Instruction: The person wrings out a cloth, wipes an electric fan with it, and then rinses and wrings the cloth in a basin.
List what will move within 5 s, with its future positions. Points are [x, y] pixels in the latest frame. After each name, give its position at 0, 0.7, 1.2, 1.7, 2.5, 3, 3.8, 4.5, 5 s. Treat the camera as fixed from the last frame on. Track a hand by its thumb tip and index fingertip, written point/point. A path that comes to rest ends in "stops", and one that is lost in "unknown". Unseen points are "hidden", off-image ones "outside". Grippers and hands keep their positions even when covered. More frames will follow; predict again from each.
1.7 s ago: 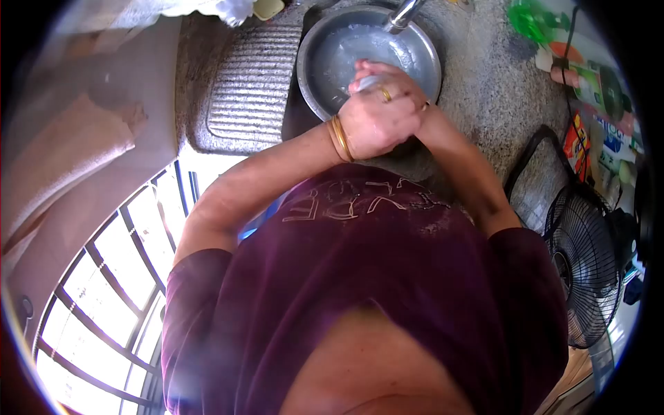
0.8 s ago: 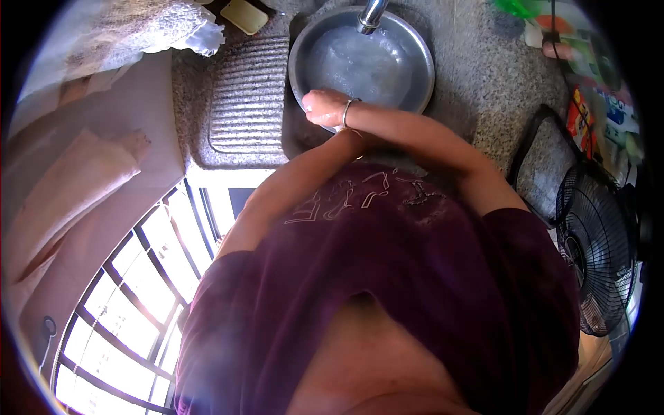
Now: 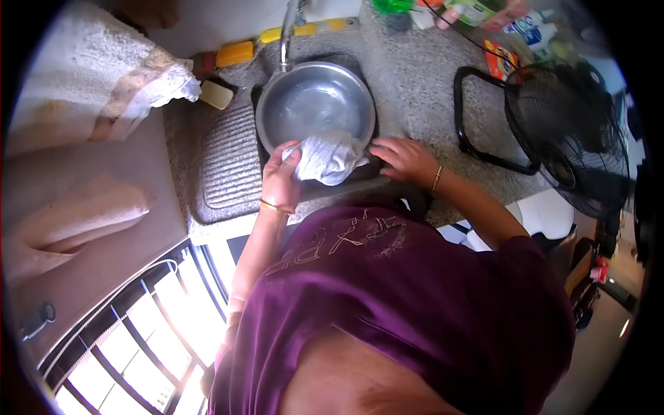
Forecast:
white cloth: [327, 157] [369, 158] [458, 208] [475, 222] [489, 217] [554, 234] [492, 197] [464, 193] [472, 175]
left hand: [296, 149]/[297, 137] [323, 156]/[342, 129] [424, 214]/[417, 154] [492, 217]/[496, 175] [389, 204]/[391, 155] [492, 233]/[515, 204] [473, 109]/[474, 93] [399, 197]/[406, 192] [461, 179]/[484, 163]
right hand: [379, 163]/[373, 149] [390, 144]/[387, 134] [474, 233]/[468, 197] [497, 206]/[503, 178] [549, 208]/[553, 186] [599, 242]/[610, 226] [542, 216]/[540, 203] [495, 235]/[494, 226] [465, 194]/[476, 173]

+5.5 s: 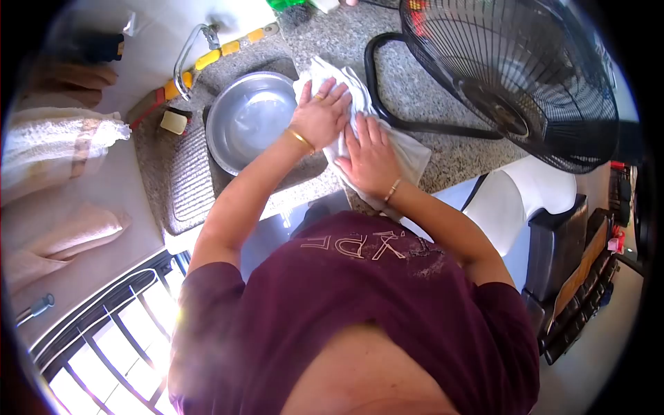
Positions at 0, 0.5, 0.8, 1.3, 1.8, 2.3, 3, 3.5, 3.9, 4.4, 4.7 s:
white cloth: [358, 116] [334, 73] [339, 81] [393, 135] [379, 89] [376, 44] [427, 92] [432, 105] [488, 154] [425, 139] [470, 144]
left hand: [343, 113]/[347, 92] [339, 45]/[344, 30] [339, 59]/[341, 44] [389, 119]/[392, 112] [380, 104]/[359, 63] [384, 130]/[397, 102] [381, 123]/[393, 96] [379, 121]/[381, 83] [377, 121]/[382, 84] [373, 120]/[382, 83] [378, 122]/[387, 87]
right hand: [340, 158]/[349, 122] [310, 84]/[332, 55] [327, 101]/[333, 88] [396, 157]/[398, 148] [372, 92]/[368, 70] [404, 48]/[409, 38] [422, 82]/[430, 79] [446, 128]/[449, 122] [481, 161]/[483, 156] [439, 173]/[442, 166] [497, 148]/[503, 142]

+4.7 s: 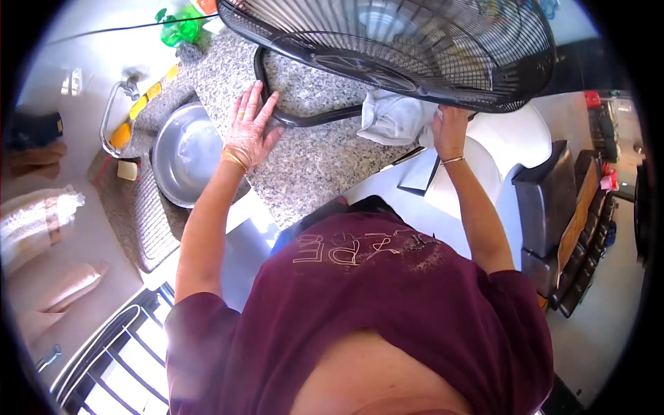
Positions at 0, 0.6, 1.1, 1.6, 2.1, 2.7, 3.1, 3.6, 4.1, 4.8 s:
white cloth: [399, 117] [395, 117] [347, 147] [339, 116] [416, 67] [361, 130] [461, 91] [430, 111] [464, 147] [434, 70]
black electric fan: [386, 50] [386, 50] [393, 30] outside outside outside [327, 20] [330, 31] [323, 36] [294, 31]
left hand: [280, 126]/[276, 89] [300, 136]/[303, 105] [310, 129]/[303, 117] [303, 115]/[299, 100] [307, 108]/[299, 91] [302, 117]/[296, 103] [288, 140]/[282, 127] [287, 131]/[278, 120] [286, 129]/[284, 111] [335, 114]/[342, 90]
right hand: [432, 113]/[438, 104] [432, 116]/[437, 105] [360, 176]/[347, 159] [307, 150]/[305, 129] [395, 75]/[413, 56] [366, 152]/[353, 136] [456, 100]/[453, 84] [431, 135]/[430, 123] [504, 136]/[485, 118] [401, 51]/[399, 53]

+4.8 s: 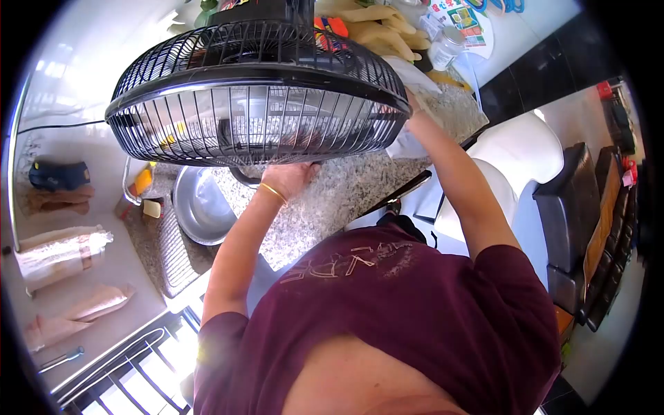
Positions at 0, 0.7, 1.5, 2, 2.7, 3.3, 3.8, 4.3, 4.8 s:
white cloth: [413, 104] [407, 136] [307, 176] [273, 180] [253, 151] [291, 230] [298, 228] [296, 231] [293, 232]
black electric fan: [259, 99] [284, 87] [306, 71] [317, 64] [335, 68] [326, 60] [307, 76] [303, 68] [311, 54]
left hand: [316, 165]/[321, 141] [316, 163]/[315, 139] [319, 184]/[313, 160] [244, 162]/[244, 150] [218, 136]/[204, 129] [281, 238]/[270, 219] [283, 243]/[268, 224] stops
right hand: [376, 91]/[376, 91] [386, 105]/[385, 99] [326, 162]/[320, 156] [321, 132]/[322, 109] [320, 132]/[321, 108] [321, 129]/[320, 108] [323, 131]/[325, 114] [326, 129]/[328, 119] [331, 121]/[329, 110]

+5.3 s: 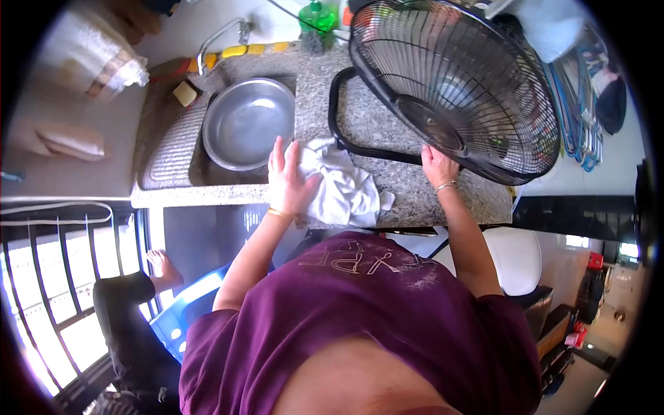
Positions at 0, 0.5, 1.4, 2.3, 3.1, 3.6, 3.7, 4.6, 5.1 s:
white cloth: [338, 185] [327, 185] [200, 199] [321, 152] [307, 125] [388, 77] [402, 82] [401, 168] [430, 218]
black electric fan: [451, 91] [459, 85] [459, 93] [454, 87] [454, 87] [472, 93] [472, 92] [459, 85] [463, 90]
left hand: [317, 174]/[297, 141] [291, 179]/[287, 170] [172, 203]/[181, 178] [300, 159]/[313, 148] [364, 139]/[355, 70] [401, 103]/[386, 38] [424, 104]/[444, 67] [434, 173]/[427, 165] [463, 246]/[477, 242]
right hand: [423, 144]/[428, 138] [423, 140]/[428, 144] [415, 157]/[417, 151] [461, 194]/[451, 186] [556, 106]/[555, 87] [499, 35]/[520, 11] [494, 34]/[515, 7] [509, 36]/[519, 17] [444, 224]/[438, 220]

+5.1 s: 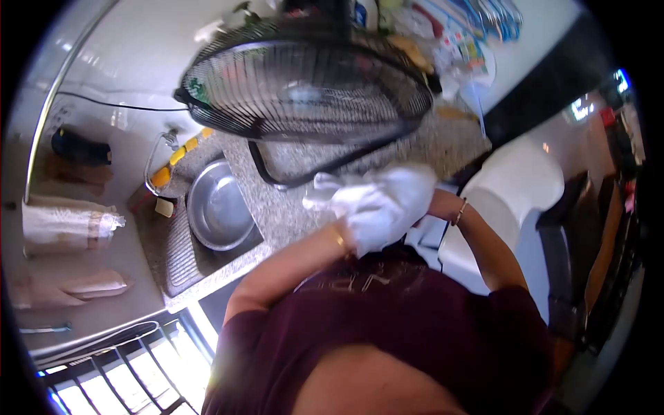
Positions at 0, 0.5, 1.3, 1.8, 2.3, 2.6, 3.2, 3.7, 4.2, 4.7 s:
white cloth: [382, 205] [465, 151] [363, 19] outside [366, 31] [383, 43] [359, 6] [377, 19] outside [359, 5]
left hand: [420, 215]/[436, 202] [356, 213]/[367, 196] [258, 50]/[225, 27] [261, 72]/[218, 36] [256, 65]/[218, 34] [255, 65]/[218, 33] [264, 64]/[222, 30] [263, 70]/[219, 36] [261, 79]/[218, 35] [245, 68]/[210, 32]
right hand: [406, 199]/[401, 199] [473, 149]/[472, 116] outside outside [322, 7]/outside [338, 25]/[325, 13] [323, 16]/outside [325, 27]/[312, 4] [270, 3]/outside [287, 9]/outside

